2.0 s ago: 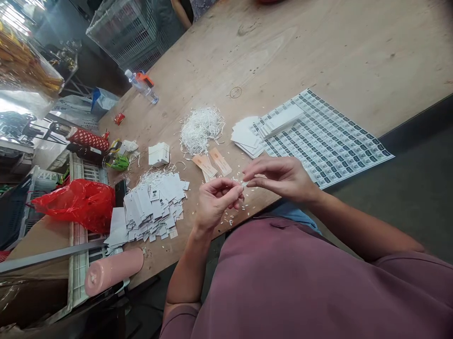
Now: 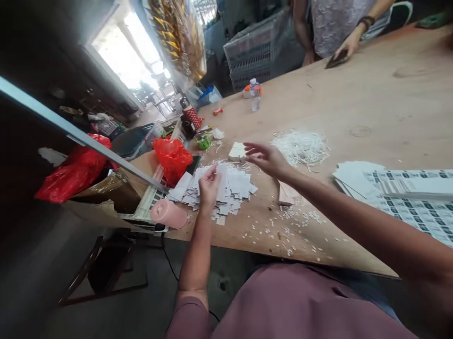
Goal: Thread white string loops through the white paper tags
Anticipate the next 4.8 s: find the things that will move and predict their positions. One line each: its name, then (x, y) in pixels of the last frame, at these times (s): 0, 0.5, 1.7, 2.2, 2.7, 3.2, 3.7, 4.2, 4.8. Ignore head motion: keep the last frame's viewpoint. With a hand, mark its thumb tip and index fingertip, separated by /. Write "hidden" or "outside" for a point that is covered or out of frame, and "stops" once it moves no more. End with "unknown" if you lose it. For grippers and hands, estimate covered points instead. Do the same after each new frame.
white paper tag: hidden hidden (347, 184) (327, 219) (404, 228) (434, 231) (429, 232) (401, 225) (362, 245)
white paper tag: hidden hidden (349, 192) (347, 214) stops
sheet of printed stickers: (418, 202) (418, 202) (418, 202) (418, 202) outside outside outside outside outside
left hand: (223, 175)/(220, 165) (203, 170)/(203, 166) (371, 186)/(348, 186) (360, 224)/(343, 216) outside/(426, 239) outside/(444, 247) outside/(442, 249) outside/(430, 243) (416, 267)/(396, 255)
right hand: (246, 162)/(243, 151) (275, 190)/(270, 183) (371, 187)/(369, 194) (438, 275)/(431, 252) outside outside/(452, 246) outside/(449, 247) outside (426, 255)/(417, 257)

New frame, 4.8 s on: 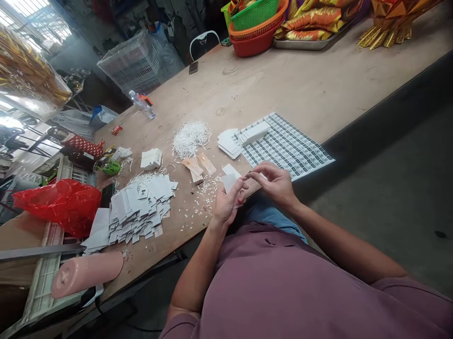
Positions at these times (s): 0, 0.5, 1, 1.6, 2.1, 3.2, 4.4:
white paper tag: (230, 186) (233, 193) (235, 195) (233, 194) (230, 194) stops
small black printed sticker: (246, 177) (244, 160) (237, 203) (235, 202) (233, 202) (231, 206) (231, 205)
left hand: (246, 181)/(246, 180) (241, 206)/(242, 202) (240, 209)/(242, 199) (238, 209)/(239, 199) (238, 205)/(238, 198) (237, 209)/(238, 205) (226, 206)/(230, 205)
right hand: (249, 172)/(251, 175) (242, 173)/(243, 164) (237, 199)/(237, 202) (234, 200)/(234, 202) (232, 200)/(233, 202) (229, 188)/(232, 179) (229, 192)/(230, 182)

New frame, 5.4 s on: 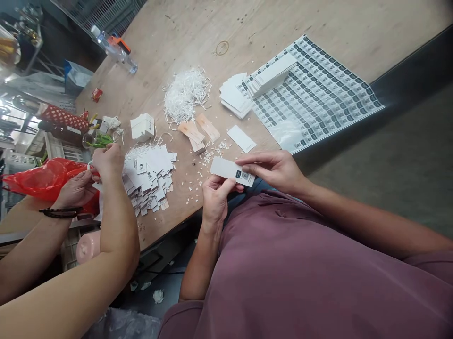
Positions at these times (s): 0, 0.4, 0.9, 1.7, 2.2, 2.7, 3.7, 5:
white paper tag: (233, 171) (229, 170) (230, 171) (225, 167) (224, 167) (217, 168) (218, 165) (219, 155)
small black printed sticker: (242, 175) (237, 170) (237, 170) (234, 169) (237, 168) (247, 153) (247, 147) (230, 148)
left hand: (239, 177)/(235, 174) (239, 173)/(235, 173) (237, 176)/(235, 174) (228, 175)/(234, 177) (227, 174)/(229, 178) (218, 171)/(213, 172) (227, 166)/(219, 163) (223, 163)/(220, 164)
right hand: (241, 167)/(235, 165) (241, 173)/(233, 171) (240, 171)/(237, 176) (235, 171)/(232, 170) (237, 165)/(239, 170) (248, 147)/(251, 151) (244, 149)/(246, 152) (229, 145)/(231, 146)

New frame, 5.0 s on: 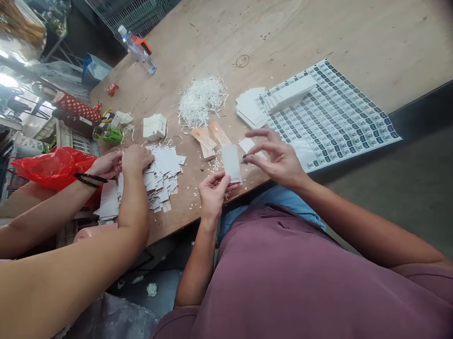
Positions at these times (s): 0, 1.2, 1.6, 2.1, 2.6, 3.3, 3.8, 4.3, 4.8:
small black printed sticker: (244, 160) (236, 172) (235, 172) (232, 174) (230, 177) (233, 177) (236, 183) (236, 178) (236, 178)
right hand: (244, 157)/(246, 158) (236, 170)/(237, 173) (235, 170)/(236, 173) (233, 173)/(234, 176) (240, 163)/(237, 159) (236, 174)/(234, 176) (242, 181)/(235, 185) (239, 174)/(229, 167) (239, 174)/(230, 169)

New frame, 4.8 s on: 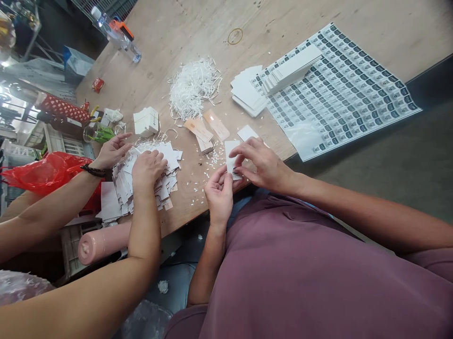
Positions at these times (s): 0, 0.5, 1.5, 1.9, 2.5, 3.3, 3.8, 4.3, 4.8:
white paper tag: (234, 160) (232, 160) (232, 161) (233, 163) (233, 166) (242, 169) (229, 162) stops
white paper tag: (249, 136) (249, 136) (249, 136) (249, 136) (249, 136) (249, 136) (248, 139) (266, 141) (311, 135)
sheet of printed stickers: (338, 95) (338, 95) (338, 95) (338, 95) (338, 95) (338, 95) (338, 95) (338, 95) (344, 85)
small black printed sticker: (236, 170) (234, 171) (235, 170) (234, 172) (234, 175) (241, 175) (224, 168) stops
left hand: (235, 170)/(230, 165) (236, 170)/(230, 165) (240, 174)/(231, 168) (238, 176)/(231, 168) (237, 178)/(229, 172) (249, 174)/(238, 173) (222, 164)/(223, 157) (286, 142)/(281, 143) (343, 133)/(315, 145)
right hand: (239, 166)/(229, 161) (238, 167)/(227, 162) (237, 166)/(229, 161) (236, 167)/(224, 163) (234, 160)/(225, 147) (235, 160)/(240, 157) (251, 146)/(237, 133) (293, 142)/(288, 125) (330, 146)/(327, 141)

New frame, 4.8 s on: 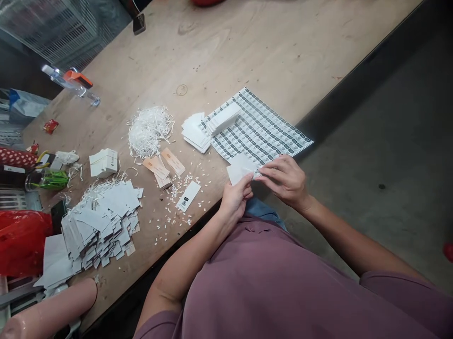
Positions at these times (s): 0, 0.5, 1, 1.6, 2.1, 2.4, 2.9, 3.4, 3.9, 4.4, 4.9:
white paper tag: (236, 176) (240, 178) (184, 212) (175, 223) (178, 224) (179, 216) (181, 216) (183, 215) (182, 215) stops
small black printed sticker: hidden (260, 176) (206, 197) (198, 211) (185, 200) (187, 189) (192, 217) (194, 217) (193, 218) (192, 218) (189, 219)
left hand: (259, 171)/(248, 178) (258, 175)/(252, 182) (207, 202)/(208, 207) (195, 214)/(200, 209) (196, 220)/(204, 216) (189, 222)/(195, 212) (192, 225)/(195, 214) (192, 226)/(194, 214) (191, 227)/(193, 214) (190, 227)/(192, 213) (190, 224)/(192, 213)
right hand: (258, 178)/(255, 174) (261, 172)/(260, 175) (214, 208)/(210, 210) (194, 208)/(201, 210) (185, 211)/(192, 197) (186, 195)/(192, 189) (191, 213)/(195, 217) (194, 212)/(195, 215) (193, 213)/(194, 216) (192, 213)/(193, 216) (190, 214)/(191, 216)

